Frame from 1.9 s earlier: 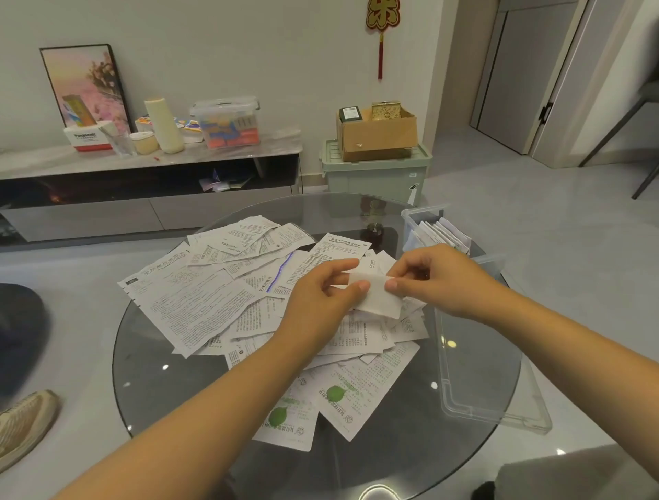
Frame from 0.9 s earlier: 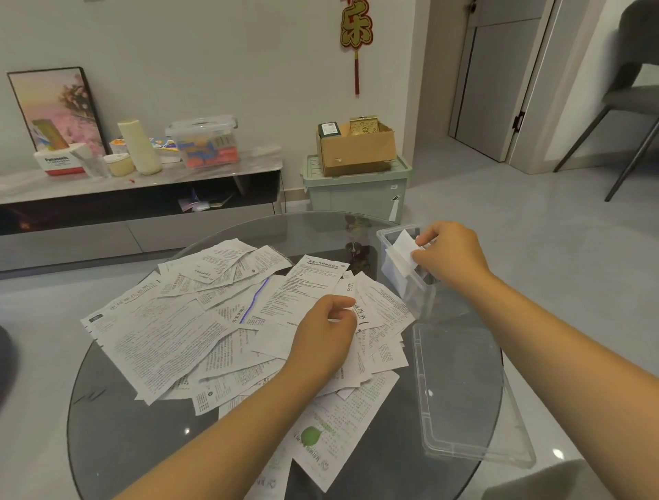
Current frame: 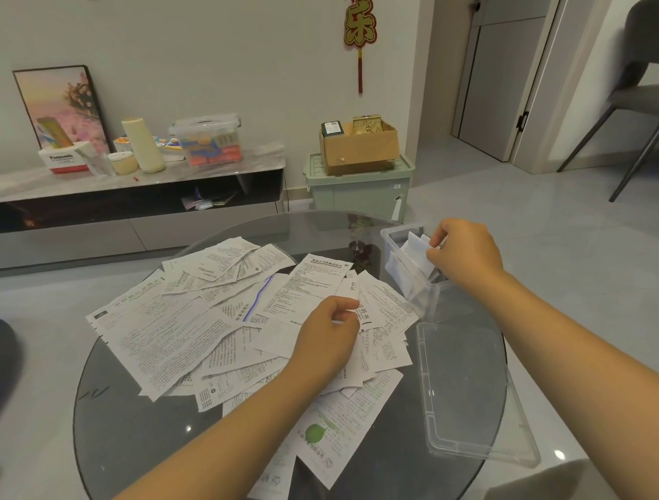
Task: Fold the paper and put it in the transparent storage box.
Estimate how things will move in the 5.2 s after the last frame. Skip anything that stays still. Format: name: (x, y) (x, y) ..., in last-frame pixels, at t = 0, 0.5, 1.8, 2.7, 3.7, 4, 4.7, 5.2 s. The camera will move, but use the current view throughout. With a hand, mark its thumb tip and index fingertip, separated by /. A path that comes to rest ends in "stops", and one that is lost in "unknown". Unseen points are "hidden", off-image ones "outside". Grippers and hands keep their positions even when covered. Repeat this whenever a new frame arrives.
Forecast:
narrow leaflet with black heading: (303, 295) (303, 295) (304, 292) (325, 316) (345, 361) (341, 354) (347, 373) (346, 376)
left hand: (351, 308)/(360, 296) (349, 310)/(359, 299) (336, 313)/(337, 294) (349, 335)/(335, 353) (343, 372)/(344, 344) (330, 336)/(336, 344) (334, 355)/(337, 356) (358, 371)/(338, 384)
right hand: (437, 249)/(433, 245) (437, 242)/(432, 243) (418, 252)/(409, 243) (345, 350)/(342, 345) (352, 374)/(339, 339) (353, 338)/(360, 348) (353, 368)/(338, 347) (346, 375)/(345, 376)

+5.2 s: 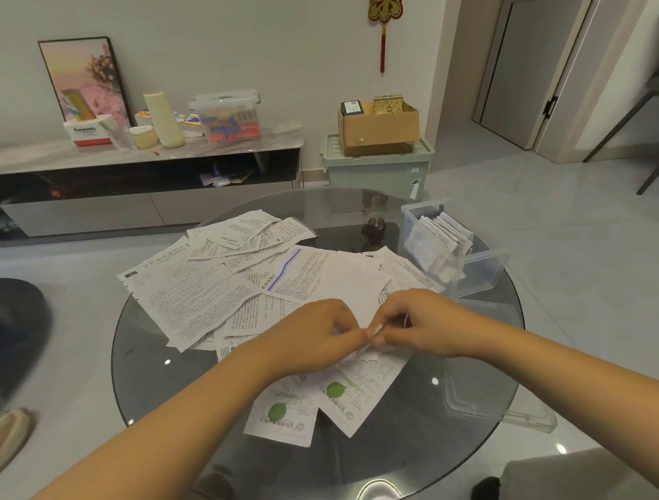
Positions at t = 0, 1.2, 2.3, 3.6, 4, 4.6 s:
narrow leaflet with black heading: (371, 334) (369, 281) (436, 236) hidden hidden hidden
long leaflet with blank white back: (350, 289) (350, 289) (350, 289) (348, 330) (345, 340) (361, 309)
left hand: (381, 332)/(359, 347) (369, 282)/(364, 277) (371, 280)/(367, 270) (374, 315)/(350, 302) (337, 327)/(345, 294) (334, 292)/(337, 280)
right hand: (368, 338)/(366, 339) (373, 272)/(375, 274) (442, 232)/(429, 237) (365, 321)/(359, 314) (368, 336)/(358, 318) (370, 283)/(362, 274)

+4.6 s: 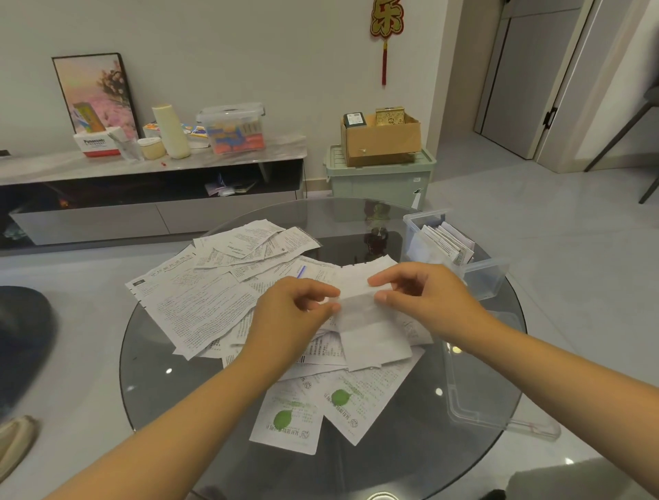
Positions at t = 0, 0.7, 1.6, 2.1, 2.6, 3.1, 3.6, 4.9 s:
long leaflet with blank white back: (366, 318) (366, 309) (369, 350) (374, 332) (373, 307) (386, 300) (451, 219) (443, 234)
left hand: (339, 301)/(342, 288) (355, 279)/(354, 277) (367, 353)/(356, 329) (370, 320)/(364, 311) (370, 308)/(363, 289) (384, 297)/(375, 270) (385, 298)/(374, 275) (385, 303)/(371, 282)
right hand: (374, 292)/(367, 283) (372, 285)/(370, 273) (374, 345)/(376, 332) (376, 325)/(380, 333) (380, 310)/(377, 309) (383, 295)/(387, 296) (469, 217)/(461, 222) (460, 231)/(450, 235)

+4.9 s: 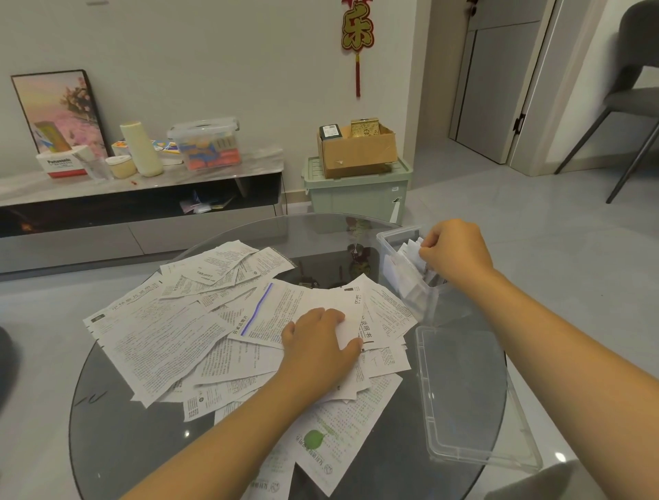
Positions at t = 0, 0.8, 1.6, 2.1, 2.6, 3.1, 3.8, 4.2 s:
long leaflet with blank white back: (416, 253) (427, 253) (423, 251) (430, 247) (429, 249) (421, 251) (421, 250) hidden
left hand: (360, 328)/(345, 305) (356, 331)/(344, 308) (355, 333)/(345, 308) (353, 334)/(345, 308) (353, 336)/(344, 309) (352, 337)/(344, 309) (353, 338)/(344, 309) (338, 329)/(338, 307)
right hand: (433, 248)/(424, 253) (440, 242)/(436, 247) (438, 252)/(433, 252) (445, 248)/(436, 249) (447, 247)/(436, 250) (434, 243)/(429, 249) (431, 249)/(422, 254) (448, 242)/(430, 243)

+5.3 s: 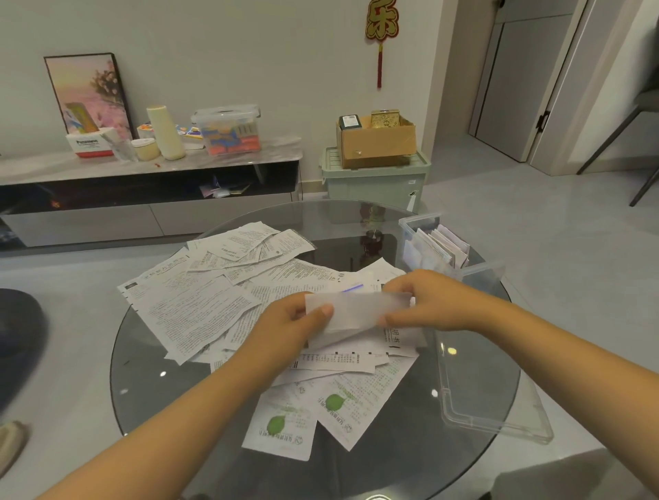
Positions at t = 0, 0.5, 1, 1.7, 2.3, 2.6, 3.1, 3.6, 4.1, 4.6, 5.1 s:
leaflet with blue stripe: (356, 309) (345, 323) (345, 319) (355, 320) (352, 316) (356, 346) (354, 334) (362, 326) (379, 274) (441, 228) (445, 237)
left hand: (328, 304)/(338, 304) (346, 348)/(340, 306) (355, 339)/(346, 316) (353, 323)/(347, 284) (335, 329)/(339, 324) (341, 349)/(356, 347) (354, 356)/(353, 318) (351, 321)/(354, 305) (357, 267)/(365, 271) (378, 289)/(386, 285) (376, 294)/(386, 289)
right hand: (375, 319)/(382, 319) (356, 325)/(346, 298) (352, 317)/(345, 316) (373, 310)/(366, 295) (372, 332)/(371, 330) (360, 342)/(354, 341) (350, 352)/(348, 304) (358, 346)/(347, 301) (398, 274)/(391, 274) (462, 227)/(454, 231) (462, 233)/(451, 236)

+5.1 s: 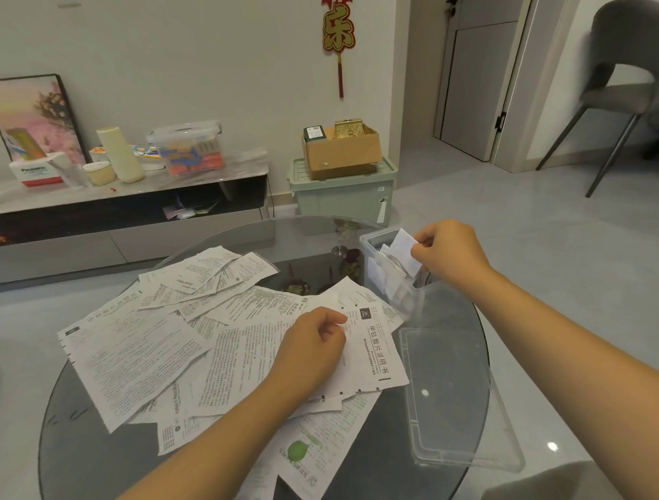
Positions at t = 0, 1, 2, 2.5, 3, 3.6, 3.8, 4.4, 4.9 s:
leaflet with blue stripe: (406, 253) (401, 255) (398, 257) (392, 261) hidden hidden hidden hidden hidden
leaflet with black square logo: (352, 354) (352, 354) (352, 354) (352, 354) (352, 354) (334, 351) (333, 352) (331, 358) (283, 368)
left hand: (338, 320)/(349, 313) (333, 325)/(346, 317) (389, 252)/(386, 265) (382, 264)/(388, 260) (372, 251)/(384, 238) (331, 395)/(327, 344) (321, 391)/(324, 356) (322, 368)/(316, 400) (246, 375)/(257, 364)
right hand: (422, 247)/(412, 251) (411, 248)/(412, 257) (421, 257)/(412, 255) (396, 264)/(394, 267) (412, 240)/(397, 238) (363, 398)/(346, 347) (363, 384)/(345, 354) (315, 355)/(314, 342) (320, 376)/(335, 362)

